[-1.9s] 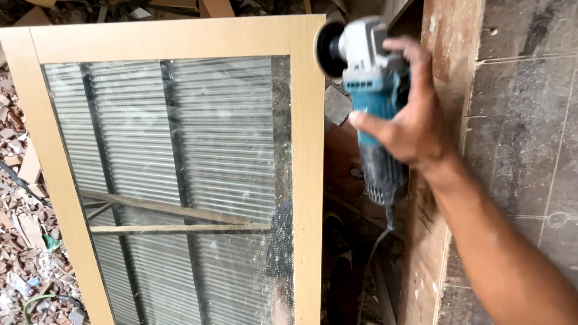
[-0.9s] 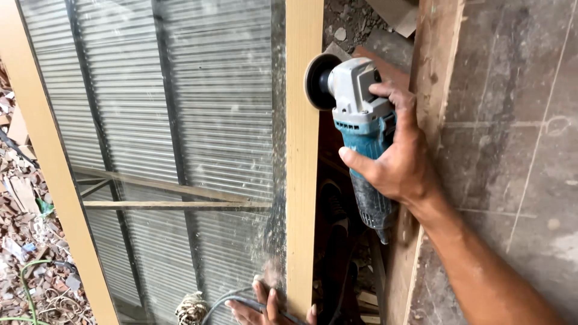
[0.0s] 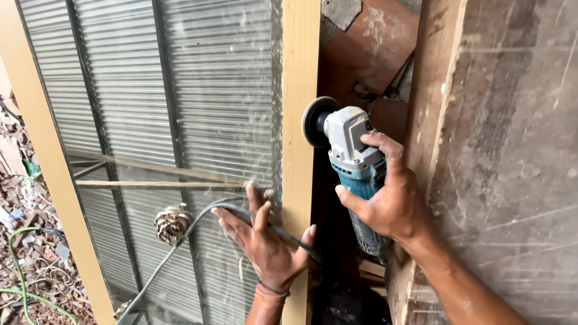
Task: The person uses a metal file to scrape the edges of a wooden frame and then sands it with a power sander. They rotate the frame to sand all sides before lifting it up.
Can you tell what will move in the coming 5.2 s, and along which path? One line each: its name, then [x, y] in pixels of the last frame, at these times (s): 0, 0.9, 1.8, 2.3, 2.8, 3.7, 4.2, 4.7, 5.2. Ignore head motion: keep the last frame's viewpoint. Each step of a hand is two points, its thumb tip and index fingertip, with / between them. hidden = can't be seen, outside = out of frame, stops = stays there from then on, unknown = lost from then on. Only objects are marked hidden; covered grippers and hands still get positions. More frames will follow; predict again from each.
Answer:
teal angle grinder with sanding disc: [358, 179] [346, 289] [350, 254] [369, 143] [379, 1] outside outside outside outside
wood-framed mirror panel: [172, 153] [172, 153] [172, 153] [172, 153] [172, 153] [172, 153] [156, 13] [153, 24] [157, 21]
gray power cord: [217, 207] [215, 229] [224, 232] [231, 228] [236, 233] hidden hidden outside outside
left hand: [312, 223]/[270, 199] [277, 278]/[246, 228] [309, 266]/[271, 224] [315, 234]/[282, 211] [308, 240]/[281, 224] [54, 68]/[36, 28] [44, 34]/[28, 18] [29, 30]/[8, 18] [32, 39]/[14, 23]
right hand: [342, 189]/[371, 137] [332, 296]/[351, 265] [335, 265]/[353, 225] [351, 156]/[383, 95] [356, 19]/outside outside outside outside outside

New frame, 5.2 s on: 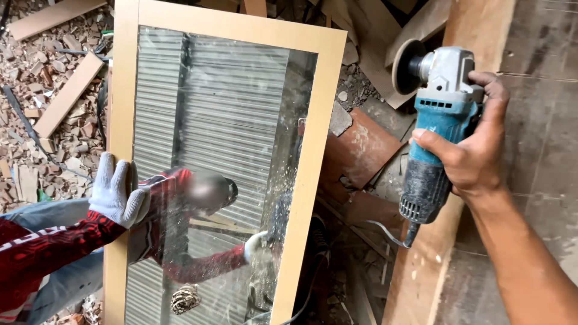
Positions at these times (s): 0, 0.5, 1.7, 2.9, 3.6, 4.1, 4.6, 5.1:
teal angle grinder with sanding disc: [438, 131] [447, 153] [407, 59] [407, 59] [404, 59] [406, 59] [404, 66] [402, 66]
wood-framed mirror panel: [215, 181] [227, 184] [207, 211] [195, 217] stops
left hand: [144, 192]/[140, 189] [143, 191]/[132, 172] [342, 79]/[321, 31] [345, 77]/[318, 33] [345, 77]/[318, 35] [344, 77]/[317, 35] [343, 79]/[316, 37] [343, 68]/[316, 35]
right hand: [419, 132]/[469, 80] [424, 152]/[472, 106] [402, 53]/[404, 21] [400, 44]/[391, 37] [398, 46]/[389, 39] [398, 46]/[388, 41] [394, 55]/[388, 49] [394, 56]/[388, 47]

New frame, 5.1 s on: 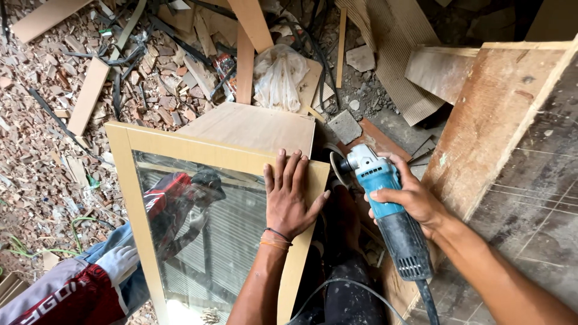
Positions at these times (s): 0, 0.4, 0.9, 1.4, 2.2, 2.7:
teal angle grinder with sanding disc: [386, 198] [386, 195] [408, 187] [462, 251] outside outside
wood-framed mirror panel: [214, 237] [216, 236] [214, 251] [265, 216] stops
gray power cord: [341, 280] [341, 280] [341, 280] outside outside outside
left hand: [327, 191]/[302, 155] [329, 191]/[304, 154] [329, 195]/[306, 153] outside outside outside
right hand: [375, 196]/[380, 156] [375, 196]/[379, 153] [431, 180]/[429, 136] [474, 263]/[454, 211] outside outside

